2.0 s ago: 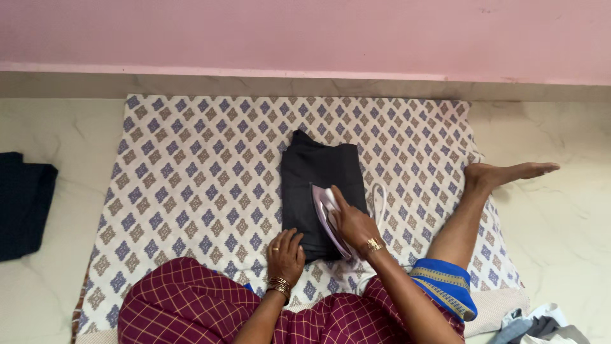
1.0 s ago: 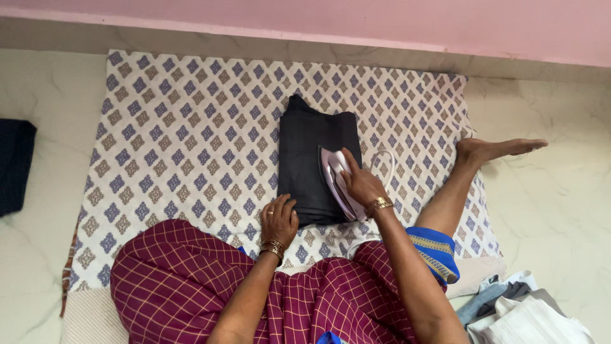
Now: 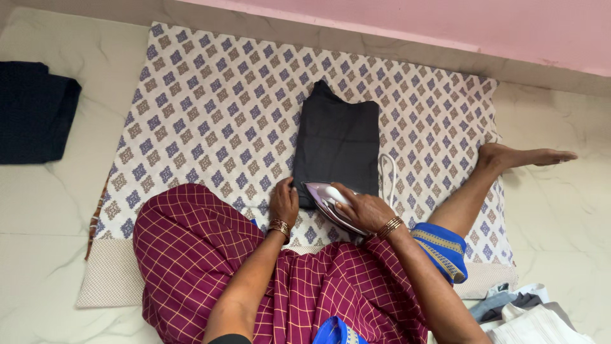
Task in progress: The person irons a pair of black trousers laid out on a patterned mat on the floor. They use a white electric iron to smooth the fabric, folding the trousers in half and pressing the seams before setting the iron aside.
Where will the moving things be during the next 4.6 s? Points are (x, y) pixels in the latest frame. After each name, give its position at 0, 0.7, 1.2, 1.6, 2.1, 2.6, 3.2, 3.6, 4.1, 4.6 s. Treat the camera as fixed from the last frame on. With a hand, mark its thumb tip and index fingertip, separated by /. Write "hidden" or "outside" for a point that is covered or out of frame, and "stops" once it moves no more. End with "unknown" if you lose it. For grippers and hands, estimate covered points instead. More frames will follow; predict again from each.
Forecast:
white electric iron: (333, 204) (324, 173) (322, 128) (360, 171) (383, 124) (397, 176) (440, 161) (427, 175) (441, 171) (413, 146)
right hand: (336, 205)/(334, 183) (333, 196)/(334, 166) (325, 135)/(328, 113) (364, 190)/(369, 171) (377, 136)/(391, 117) (390, 190)/(407, 184) (403, 183)/(412, 181) (396, 189)/(405, 187) (404, 183)/(413, 179) (389, 170)/(395, 164)

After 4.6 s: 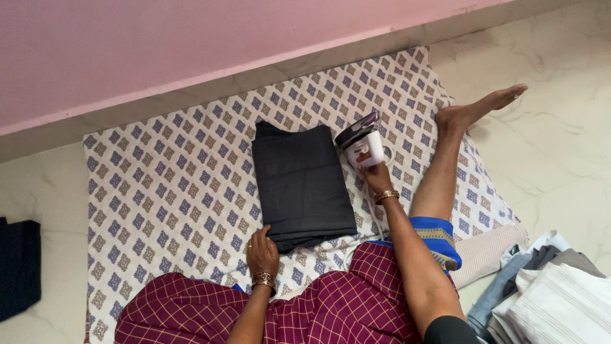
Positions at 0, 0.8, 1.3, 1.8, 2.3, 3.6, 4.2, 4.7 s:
folded dark grey trousers: (303, 185) (304, 189) (298, 257) outside outside hidden hidden hidden
navy-black trousers: (19, 268) (19, 268) (19, 268) (19, 268) (19, 268) (19, 268) outside outside
left hand: (267, 239)/(267, 226) (287, 210)/(279, 206) (267, 259)/(265, 246) (494, 280)/(489, 247) (522, 298)/(511, 259) (153, 283)/(150, 274) (56, 311)/(69, 310) outside
right hand: (358, 169)/(360, 162) (335, 193)/(345, 197) (343, 244)/(326, 244) outside outside (264, 234)/(257, 216) (242, 262)/(236, 242) (235, 269)/(231, 250)

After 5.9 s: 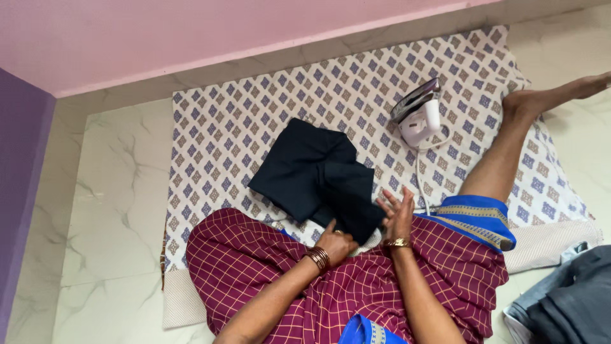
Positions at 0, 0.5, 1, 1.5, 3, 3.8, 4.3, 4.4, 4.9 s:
white electric iron: (418, 115) (418, 115) (418, 115) (418, 115) (418, 115) (418, 115) (451, 102) (469, 99) (468, 90)
navy-black trousers: (316, 178) (316, 171) (321, 162) (320, 162) (291, 147) (250, 105) stops
left hand: (348, 240)/(353, 240) (312, 203)/(310, 189) (243, 160)/(234, 153) (265, 171)/(238, 157) (69, 107)/(67, 107) (231, 176)/(222, 166) (231, 176)/(228, 169) (231, 177)/(229, 171) (236, 179)/(235, 172)
right hand: (401, 195)/(400, 190) (337, 234)/(353, 193) (403, 185)/(409, 168) (399, 188)/(416, 176) (502, 64)/(503, 49) (430, 138)/(453, 124) (468, 112)/(480, 109) (484, 114)/(498, 111) (480, 108)/(496, 108)

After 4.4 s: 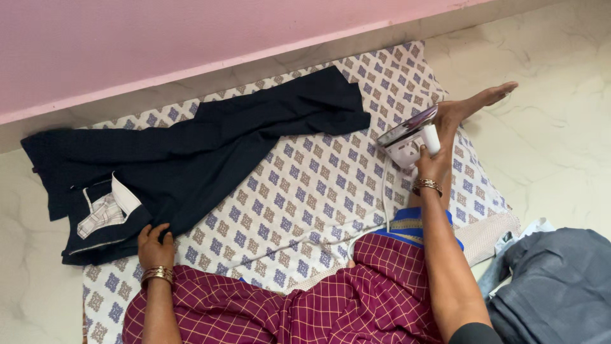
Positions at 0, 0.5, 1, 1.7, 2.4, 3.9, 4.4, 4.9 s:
navy-black trousers: (186, 160) (186, 160) (186, 160) (186, 160) (188, 223) (189, 197) (253, 191) (252, 197)
left hand: (169, 235)/(165, 227) (175, 235)/(173, 227) (181, 242)/(168, 227) (126, 263)/(71, 266) outside outside (156, 312)/(151, 311) (143, 311)/(144, 312)
right hand: (422, 146)/(433, 143) (418, 141)/(431, 141) (416, 158)/(428, 151) (280, 176)/(285, 157) (281, 159)/(283, 166) (353, 72)/(356, 69) (401, 75)/(409, 62) (307, 240)/(301, 219)

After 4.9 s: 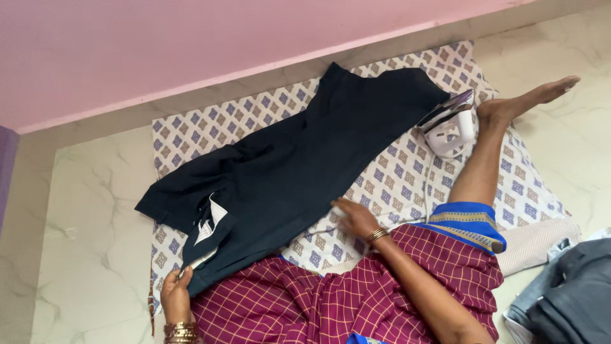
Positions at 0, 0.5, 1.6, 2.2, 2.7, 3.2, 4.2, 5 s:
white electric iron: (450, 124) (450, 124) (443, 109) (333, 149) (366, 106) (374, 127) (386, 110) (414, 101)
navy-black trousers: (286, 177) (286, 176) (279, 152) stops
left hand: (190, 268)/(190, 270) (171, 265)/(167, 278) (252, 205)/(238, 192) (306, 225)/(298, 202) (303, 224)/(304, 209) (305, 216)/(306, 204) (317, 211)/(313, 193) (315, 206)/(312, 187)
right hand: (337, 222)/(332, 202) (443, 177)/(474, 172) (427, 140)/(439, 138) (331, 161)/(340, 139) (370, 109)/(382, 94) (375, 135)/(384, 119) (385, 118)/(398, 103) (427, 104)/(443, 93)

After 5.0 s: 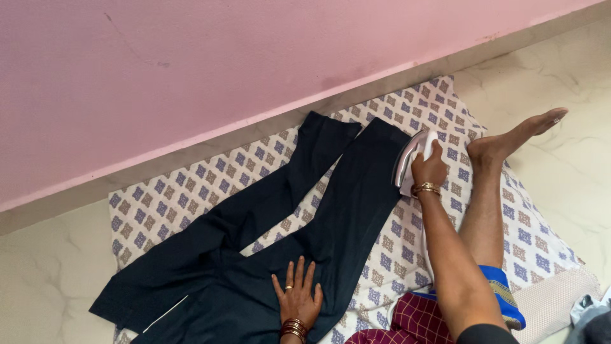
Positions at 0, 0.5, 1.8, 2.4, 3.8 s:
white electric iron: (414, 162) (381, 208) (357, 208) (356, 167) (346, 217)
navy-black trousers: (267, 248) (267, 248) (261, 262) (246, 261) (249, 259)
left hand: (318, 285)/(313, 261) (319, 285)/(314, 261) (275, 252)/(265, 239) (246, 252)/(242, 256) (289, 270)/(276, 253)
right hand: (423, 153)/(438, 141) (385, 205)/(394, 184) (357, 200)/(362, 179) (356, 157)/(365, 140) (349, 214)/(355, 192)

